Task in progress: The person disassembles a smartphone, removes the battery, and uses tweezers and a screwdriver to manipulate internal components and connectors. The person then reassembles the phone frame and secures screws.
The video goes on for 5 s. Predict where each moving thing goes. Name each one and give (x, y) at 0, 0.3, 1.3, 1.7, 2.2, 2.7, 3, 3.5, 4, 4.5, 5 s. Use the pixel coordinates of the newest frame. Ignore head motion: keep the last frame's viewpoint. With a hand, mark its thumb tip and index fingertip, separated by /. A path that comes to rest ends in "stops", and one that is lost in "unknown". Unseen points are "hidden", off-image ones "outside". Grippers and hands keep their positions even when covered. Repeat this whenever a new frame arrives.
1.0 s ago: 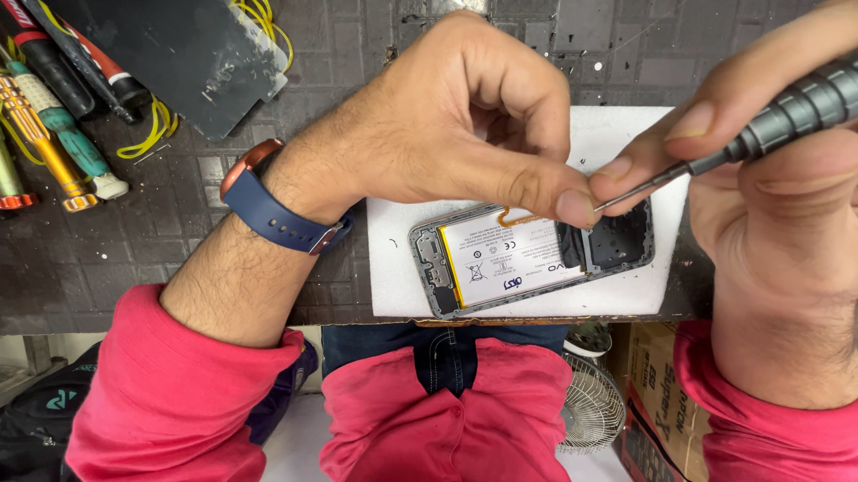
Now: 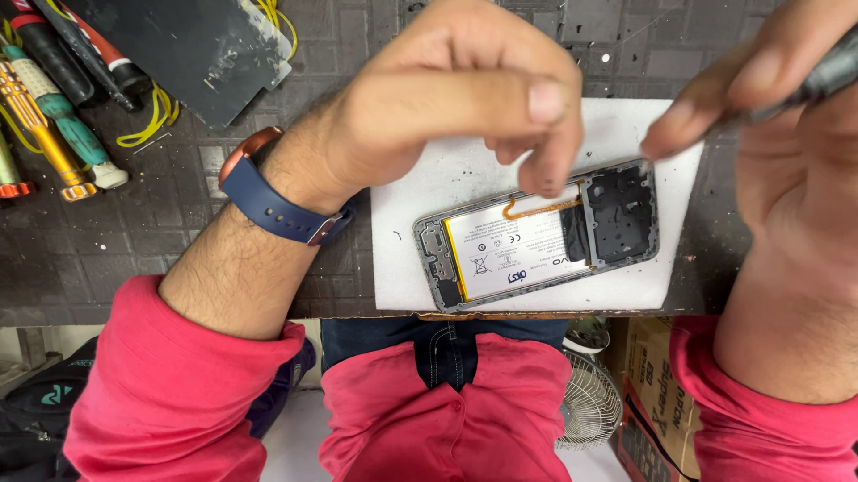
gray metal precision screwdriver: (818, 80) (691, 4) (652, 2) (662, 38) (672, 77) (673, 75) (675, 75) (677, 76) (677, 74) (775, 155) (732, 180)
left hand: (549, 110)/(531, 182) (455, 50)/(454, 131) (454, 17)/(437, 62) (458, 3)/(436, 79) (507, 53)/(472, 120) (511, 59)/(475, 128) (503, 64)/(476, 128) (504, 69)/(481, 129) (509, 60)/(493, 119) (611, 239)/(591, 152) (599, 226)/(583, 187)
right hand: (843, 76)/(739, 101) (765, 48)/(718, 63) (725, 16)/(683, 22) (721, 14)/(675, 20) (664, 108)/(647, 67) (643, 98)/(637, 61) (641, 102)/(636, 61) (633, 110)/(638, 79) (652, 107)/(656, 45) (794, 154)/(778, 147) (732, 187)/(813, 147)

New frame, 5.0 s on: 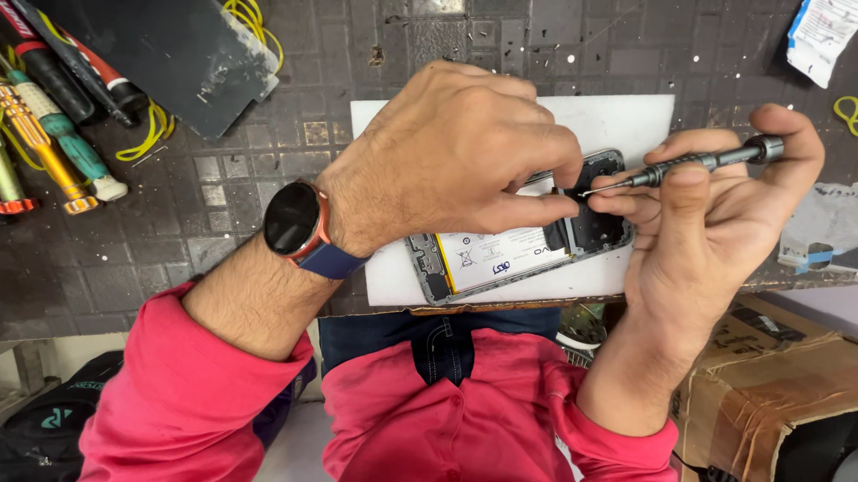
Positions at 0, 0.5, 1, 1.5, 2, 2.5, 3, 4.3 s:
gray metal precision screwdriver: (688, 165) (683, 167) (684, 169) (685, 175) (688, 184) (692, 204) (677, 233) (695, 237)
right hand: (687, 170)/(757, 130) (675, 169)/(752, 132) (676, 169)/(753, 136) (666, 178)/(758, 145) (665, 186)/(767, 160) (648, 205)/(784, 190) (632, 212)/(763, 227) (655, 233)/(837, 237)

